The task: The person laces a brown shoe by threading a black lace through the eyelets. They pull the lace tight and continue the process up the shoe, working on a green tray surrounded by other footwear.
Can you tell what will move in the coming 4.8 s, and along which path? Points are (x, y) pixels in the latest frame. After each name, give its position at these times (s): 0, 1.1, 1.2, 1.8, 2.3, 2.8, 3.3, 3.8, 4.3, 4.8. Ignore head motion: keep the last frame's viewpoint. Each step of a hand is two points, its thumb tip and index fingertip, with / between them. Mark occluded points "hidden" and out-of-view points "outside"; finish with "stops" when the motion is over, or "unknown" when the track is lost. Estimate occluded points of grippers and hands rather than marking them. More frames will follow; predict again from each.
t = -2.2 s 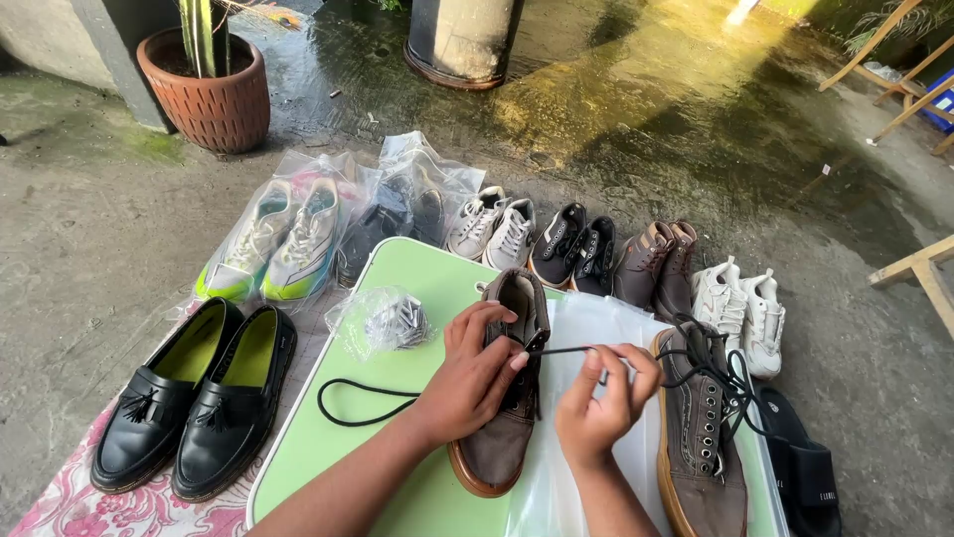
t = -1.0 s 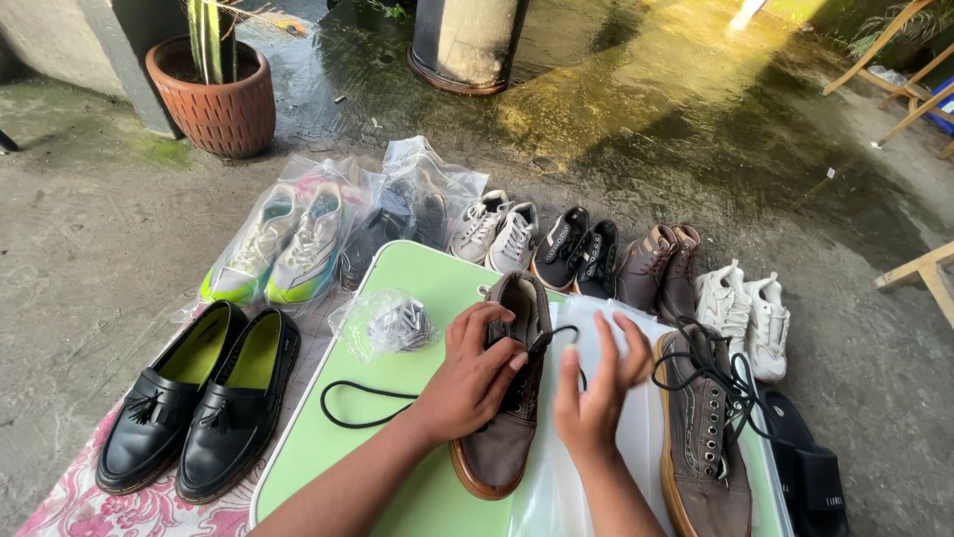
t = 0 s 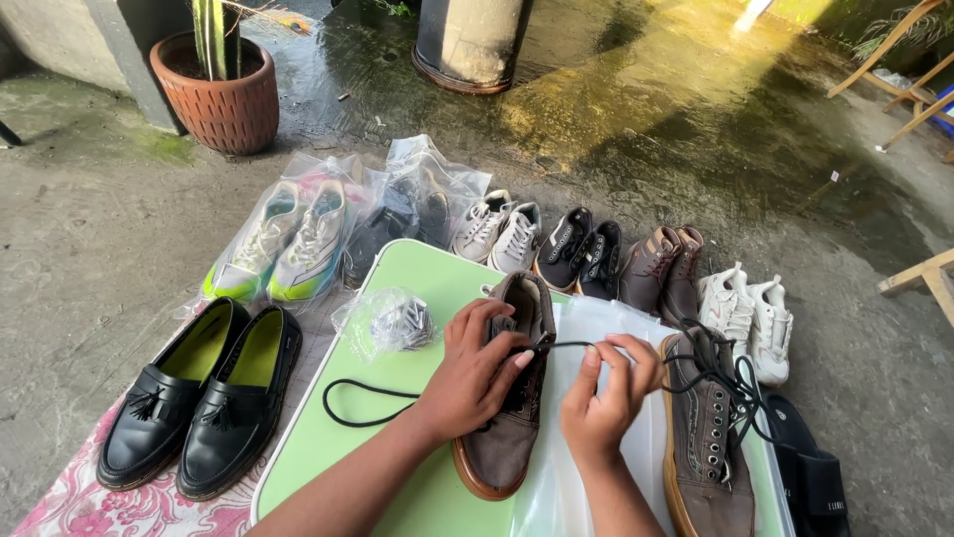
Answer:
left hand: (524, 359)/(526, 346) (528, 362)/(527, 350) (527, 363)/(507, 364) (540, 349)/(528, 348) (526, 345)/(528, 349) (528, 347)/(525, 353) (535, 352)/(532, 351) (532, 352)/(531, 350) (488, 328)/(521, 318) (523, 359)/(535, 335)
right hand: (598, 354)/(595, 348) (543, 357)/(539, 353) (542, 359)/(541, 358) (553, 354)/(552, 364) (548, 352)/(545, 350) (583, 347)/(580, 341) (561, 348)/(557, 343) (550, 349)/(554, 346) (557, 352)/(557, 361) (610, 329)/(602, 336)

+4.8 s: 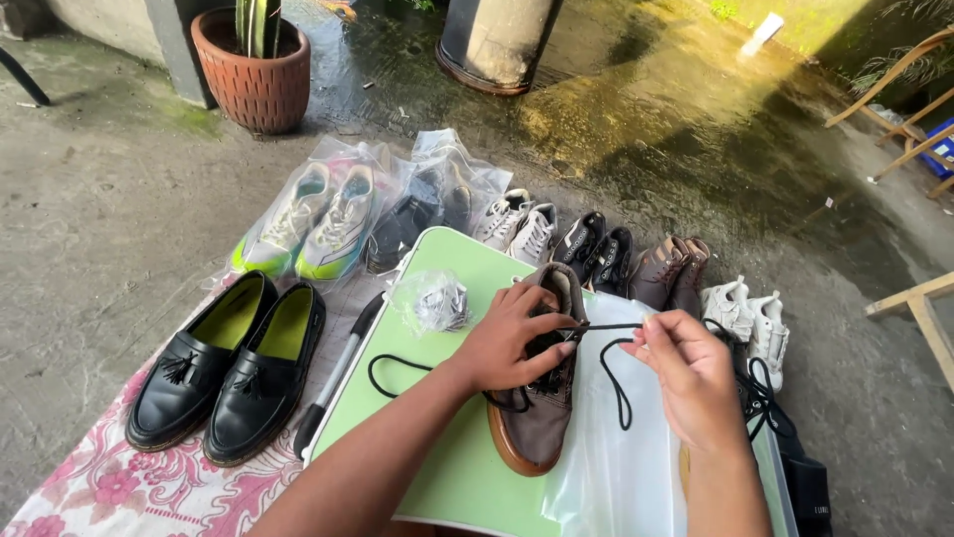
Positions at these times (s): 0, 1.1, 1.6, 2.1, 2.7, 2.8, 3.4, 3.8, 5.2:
black shoelace: (575, 334) (571, 342) (581, 335) (579, 344) stops
right hand: (651, 326)/(642, 332) (588, 343)/(584, 335) (601, 347)/(597, 336) (592, 348)/(589, 341) (587, 350)/(582, 338) (591, 347)/(586, 338) (593, 342)/(593, 334) stops

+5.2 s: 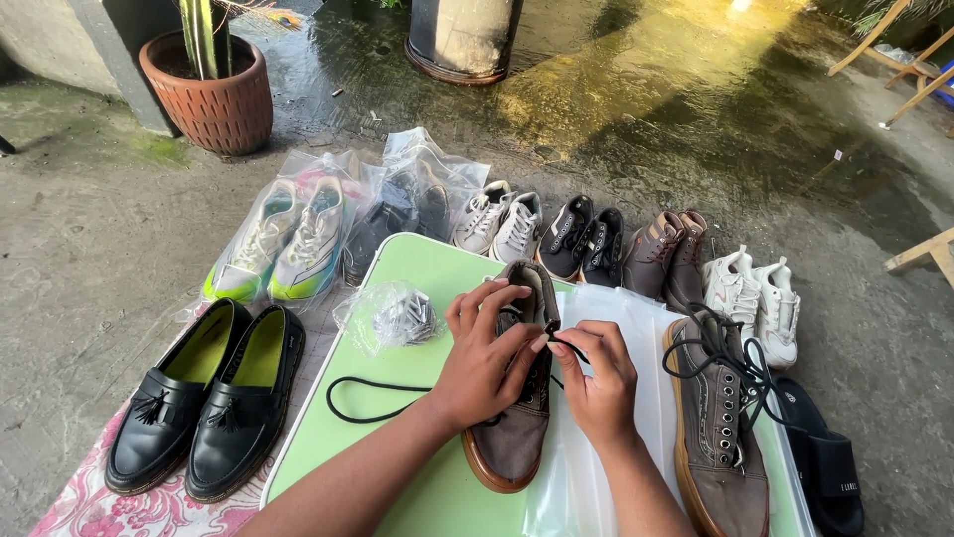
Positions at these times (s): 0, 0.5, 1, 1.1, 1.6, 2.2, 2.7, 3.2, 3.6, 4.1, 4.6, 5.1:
black shoelace: (544, 351) (544, 349) (543, 352) (543, 353) (541, 349) (544, 349) (543, 352) (542, 348) (546, 347) (544, 338) (529, 357) (508, 359)
left hand: (538, 341)/(538, 337) (540, 341)/(538, 335) (541, 343)/(536, 335) (541, 345)/(546, 338) (528, 325)/(533, 299) (546, 352)/(550, 336) (537, 349)/(547, 336) (533, 332)/(528, 331) (548, 339)/(538, 341) (533, 328)/(525, 334) (533, 329)/(505, 336) (503, 299)/(475, 330)
right hand: (560, 343)/(562, 332) (559, 343)/(565, 337) (557, 344)/(564, 338) (558, 344)/(563, 338) (559, 343)/(566, 340) (554, 339)/(557, 341) (553, 345)/(557, 340) (560, 349)/(568, 351) (564, 339)/(565, 350) (576, 336)/(575, 347) (571, 329)/(573, 320) (519, 375)/(507, 356)

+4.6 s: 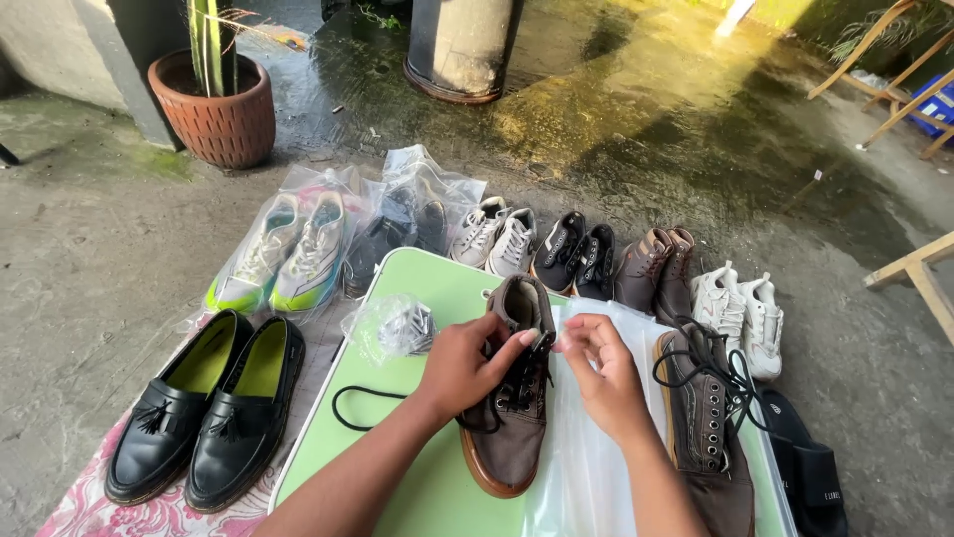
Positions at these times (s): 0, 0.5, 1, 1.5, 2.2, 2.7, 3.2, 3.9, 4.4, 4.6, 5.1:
black shoelace: (526, 365) (506, 367) (521, 371) (550, 339) (538, 344) (524, 353) (542, 348) (545, 339) (549, 332) (553, 337) (547, 330)
left hand: (530, 339)/(504, 345) (502, 311)/(476, 339) (499, 318)/(472, 349) (497, 339)/(452, 357) (519, 360)/(494, 368) (479, 357)/(462, 374) (539, 363)/(529, 339) (560, 332)/(553, 340) (556, 320)/(564, 309) (551, 344)/(563, 331) (530, 332)/(533, 338)
right hand: (566, 339)/(568, 330) (517, 383)/(506, 365) (572, 367)/(571, 360) (743, 314)/(728, 309) (582, 346)/(593, 331) (537, 350)/(546, 325) (569, 344)/(582, 349) (537, 374)/(542, 370) (537, 357)/(533, 350) (560, 343)/(547, 334) (631, 326)/(619, 308)

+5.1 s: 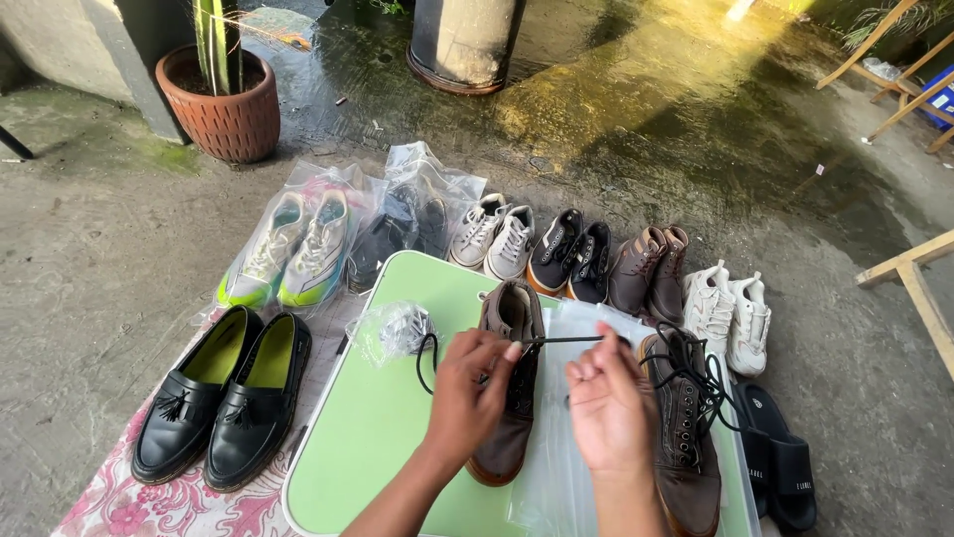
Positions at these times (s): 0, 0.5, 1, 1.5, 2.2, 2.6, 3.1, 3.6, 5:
black shoelace: (532, 346) (508, 367) (511, 362) (516, 357) (521, 355) (528, 354) (525, 355) (524, 371) (518, 374)
left hand: (515, 349)/(519, 353) (489, 363)/(488, 388) (499, 380)/(500, 392) (531, 367)/(527, 371) (518, 352)/(524, 342) (521, 344)/(513, 347) (520, 350)/(512, 359) (521, 360)/(525, 357) (516, 359)/(529, 350)
right hand: (609, 344)/(599, 327) (541, 368)/(531, 355) (532, 379)/(521, 369) (545, 370)/(535, 353) (531, 350)/(522, 342) (543, 347)/(541, 331) (553, 342)/(548, 329) (537, 354)/(532, 338) (536, 350)/(552, 328)

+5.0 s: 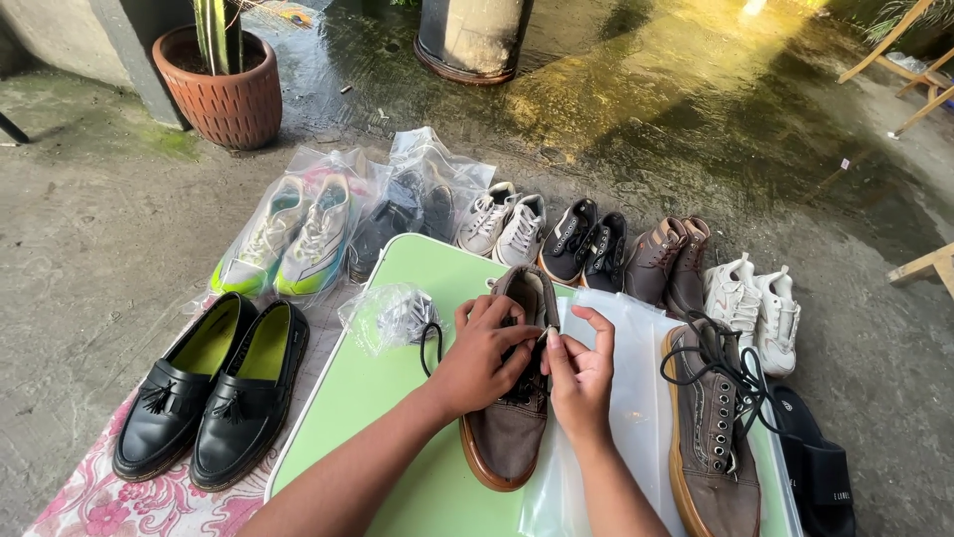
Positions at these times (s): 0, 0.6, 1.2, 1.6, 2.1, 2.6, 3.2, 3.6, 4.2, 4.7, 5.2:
left hand: (530, 347)/(545, 337) (531, 342)/(526, 340) (533, 336)/(529, 339) (531, 327)/(529, 325) (511, 317)/(509, 320) (539, 340)/(534, 331) (535, 335)/(531, 330) (532, 334)/(530, 328) (536, 335)/(538, 328) stops
right hand: (552, 337)/(570, 313) (540, 332)/(558, 329) (549, 336)/(545, 317) (546, 339)/(536, 316) (536, 343)/(531, 336) (543, 349)/(532, 346) (541, 346)/(531, 337) (546, 345)/(534, 337) (548, 340)/(539, 330) stops

